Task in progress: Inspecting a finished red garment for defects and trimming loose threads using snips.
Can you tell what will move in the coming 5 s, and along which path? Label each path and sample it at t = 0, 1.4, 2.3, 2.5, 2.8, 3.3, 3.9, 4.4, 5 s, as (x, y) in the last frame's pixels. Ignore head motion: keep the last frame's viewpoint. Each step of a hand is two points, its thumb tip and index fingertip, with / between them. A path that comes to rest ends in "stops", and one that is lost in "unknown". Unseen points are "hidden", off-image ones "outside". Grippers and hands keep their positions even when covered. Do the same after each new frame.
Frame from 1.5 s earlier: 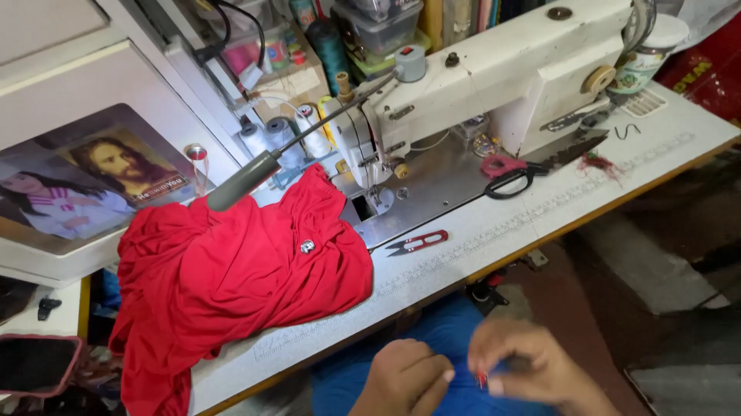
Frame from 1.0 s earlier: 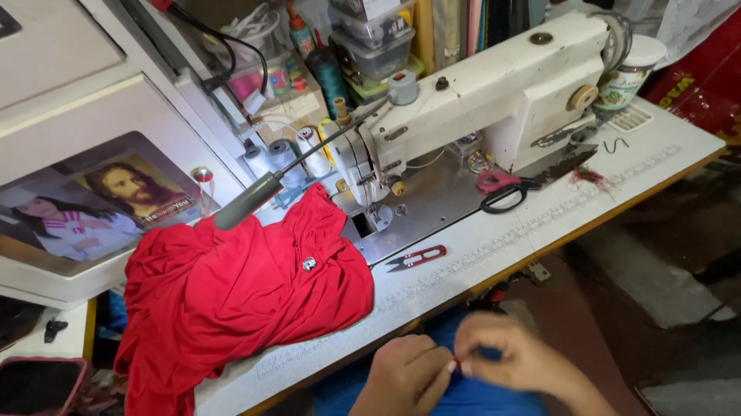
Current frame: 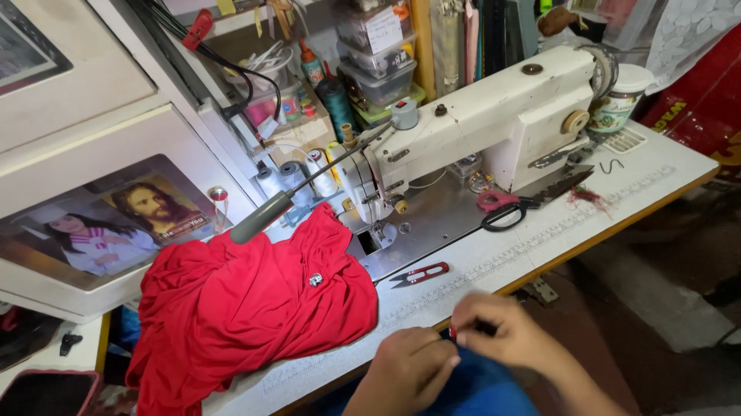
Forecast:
small metal bobbin with red thread: (454, 333) (486, 342) (432, 315) (447, 345) (423, 292) (415, 258) (400, 271) (412, 272) (432, 269)
red-handled thread snips: (420, 274) (420, 274) (420, 274) (420, 274) (420, 274) (420, 274) (420, 274) (420, 274) (429, 250)
left hand: (457, 355)/(448, 364) (428, 310)/(425, 316) (411, 319)/(410, 326) (407, 302)/(403, 306) (416, 316)/(413, 316) (406, 284)/(400, 289) (388, 272)/(386, 280) (369, 259)/(372, 263) (344, 243)/(335, 227)
right hand: (455, 337)/(456, 330) (494, 346)/(492, 334) (433, 318)/(434, 316) (448, 347)/(448, 339) (424, 295)/(427, 297) (417, 262)/(417, 257) (400, 274)/(404, 273) (416, 285)/(417, 287) (447, 256)/(435, 251)

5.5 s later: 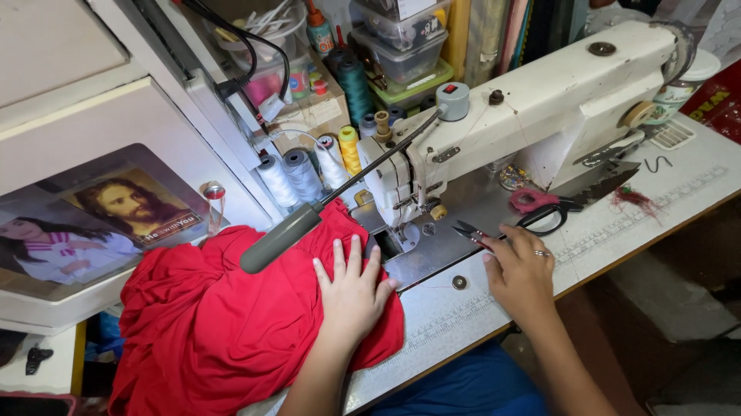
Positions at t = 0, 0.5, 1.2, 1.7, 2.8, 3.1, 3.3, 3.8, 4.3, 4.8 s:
small metal bobbin with red thread: (460, 282) hidden hidden hidden hidden hidden hidden hidden hidden outside
red-handled thread snips: (477, 237) (487, 249) stops
left hand: (395, 279)/(377, 249) (397, 242)/(388, 222) (413, 204)/(415, 197) (401, 209)/(401, 212) (228, 392)/(237, 394) outside outside outside outside outside
right hand: (489, 256)/(485, 242) (450, 292)/(443, 284) (459, 292)/(449, 284) (456, 290)/(445, 286) (443, 323)/(435, 314) (424, 391)/(422, 389) outside outside outside outside

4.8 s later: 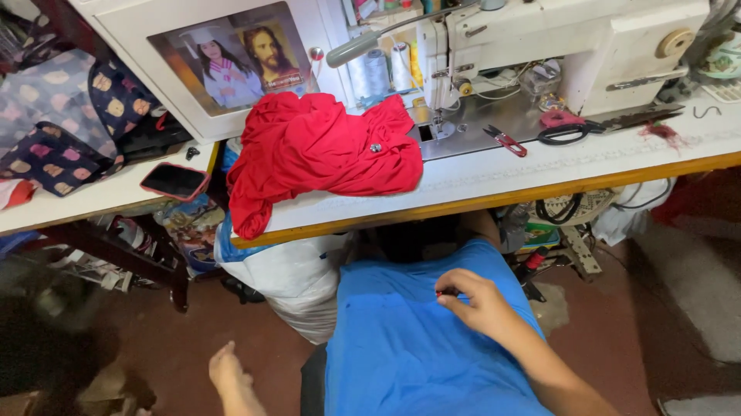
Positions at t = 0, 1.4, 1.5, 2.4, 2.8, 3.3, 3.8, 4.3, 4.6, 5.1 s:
small metal bobbin with red thread: (440, 294) (439, 307) (439, 309) (408, 302) (403, 304) (410, 312) (444, 353) (418, 329) (440, 344) (422, 325)
left hand: (231, 341)/(229, 343) (438, 317)/(437, 295) (437, 321)/(437, 303) (411, 312)/(409, 301) (409, 314)/(405, 302) (410, 319)/(409, 309) (446, 361)/(444, 352) (418, 337)/(412, 323) (438, 352)/(441, 341) (423, 333)/(421, 322)
right hand: (439, 297)/(437, 291) (442, 312)/(444, 293) (441, 316)/(444, 294) (439, 328)/(436, 338) (446, 321)/(452, 329) (427, 330)/(423, 338) (439, 317)/(445, 328) (444, 361)/(450, 363) (445, 334)/(453, 343) (453, 364)/(453, 368)

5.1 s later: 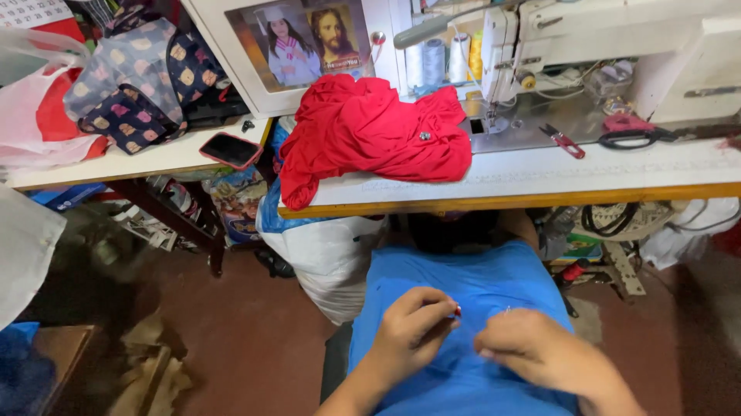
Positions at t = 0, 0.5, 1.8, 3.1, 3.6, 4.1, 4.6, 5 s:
small metal bobbin with red thread: (456, 311) (483, 351) (463, 332) (461, 321) (470, 329) (472, 332) (451, 307) (450, 306)
left hand: (455, 319)/(455, 307) (480, 359)/(483, 351) (456, 333)/(463, 324) (457, 329)/(459, 318) (465, 336)/(471, 326) (470, 340)/(472, 329) (446, 314)/(448, 304) (449, 316)/(453, 308)
right hand: (481, 354)/(480, 359) (489, 308)/(484, 311) (490, 353)/(481, 358) (472, 342)/(479, 346) (491, 329)/(485, 332) (471, 293)/(471, 297) (465, 339)/(479, 343) (474, 336)/(476, 339)

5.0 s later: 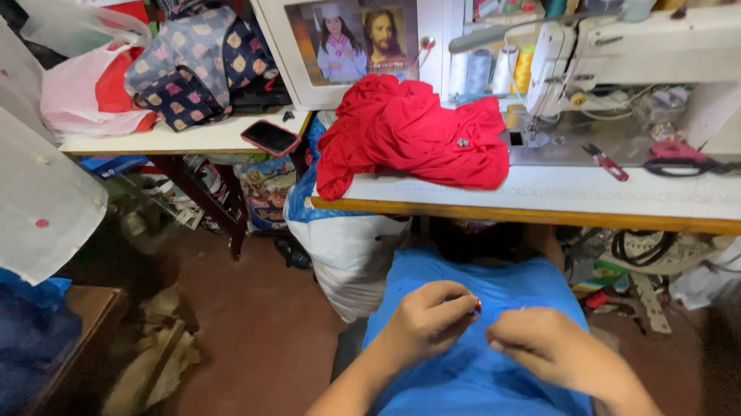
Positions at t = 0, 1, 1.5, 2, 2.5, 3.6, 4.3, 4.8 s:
small metal bobbin with red thread: (477, 307) (497, 318) (475, 275) (484, 288) (501, 323) (475, 284) (495, 314) (479, 282)
left hand: (475, 317)/(480, 310) (498, 327)/(499, 313) (474, 285)/(471, 269) (481, 298)/(484, 288) (500, 331)/(503, 321) (472, 291)/(473, 281) (495, 324)/(497, 312) (480, 291)/(477, 279)
right hand: (495, 344)/(495, 347) (497, 286)/(496, 292) (487, 317)/(485, 322) (504, 317)/(497, 321) (511, 282)/(506, 288) (500, 328)/(496, 335) (506, 290)/(495, 292) (501, 317)/(492, 323)

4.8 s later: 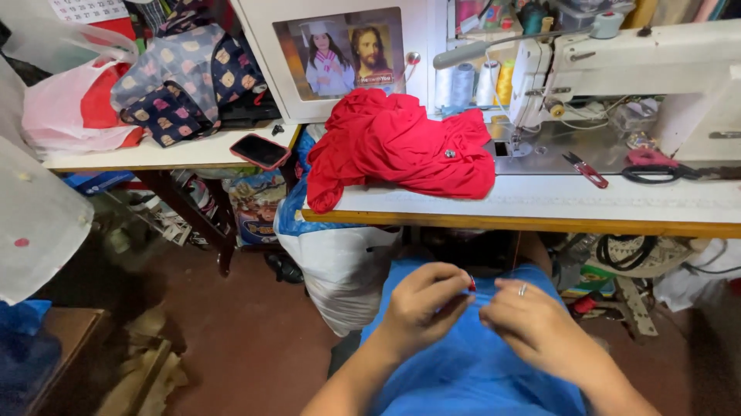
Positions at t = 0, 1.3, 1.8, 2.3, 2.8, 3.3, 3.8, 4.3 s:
small metal bobbin with red thread: (471, 285) (478, 268) (468, 258) (473, 264) (500, 290) (508, 286) (510, 283) (512, 263)
left hand: (472, 295)/(469, 283) (480, 279)/(477, 264) (471, 268)/(466, 253) (468, 270)/(471, 263) (495, 297)/(501, 289) (506, 301)/(505, 284) (509, 300)/(509, 281) (513, 275)/(512, 259)
right hand: (494, 320)/(485, 327) (501, 288)/(490, 289) (486, 325)/(484, 322) (508, 320)/(497, 317) (523, 267)/(514, 268) (521, 237)/(516, 239) (520, 237)/(513, 234) (519, 245)/(504, 237)

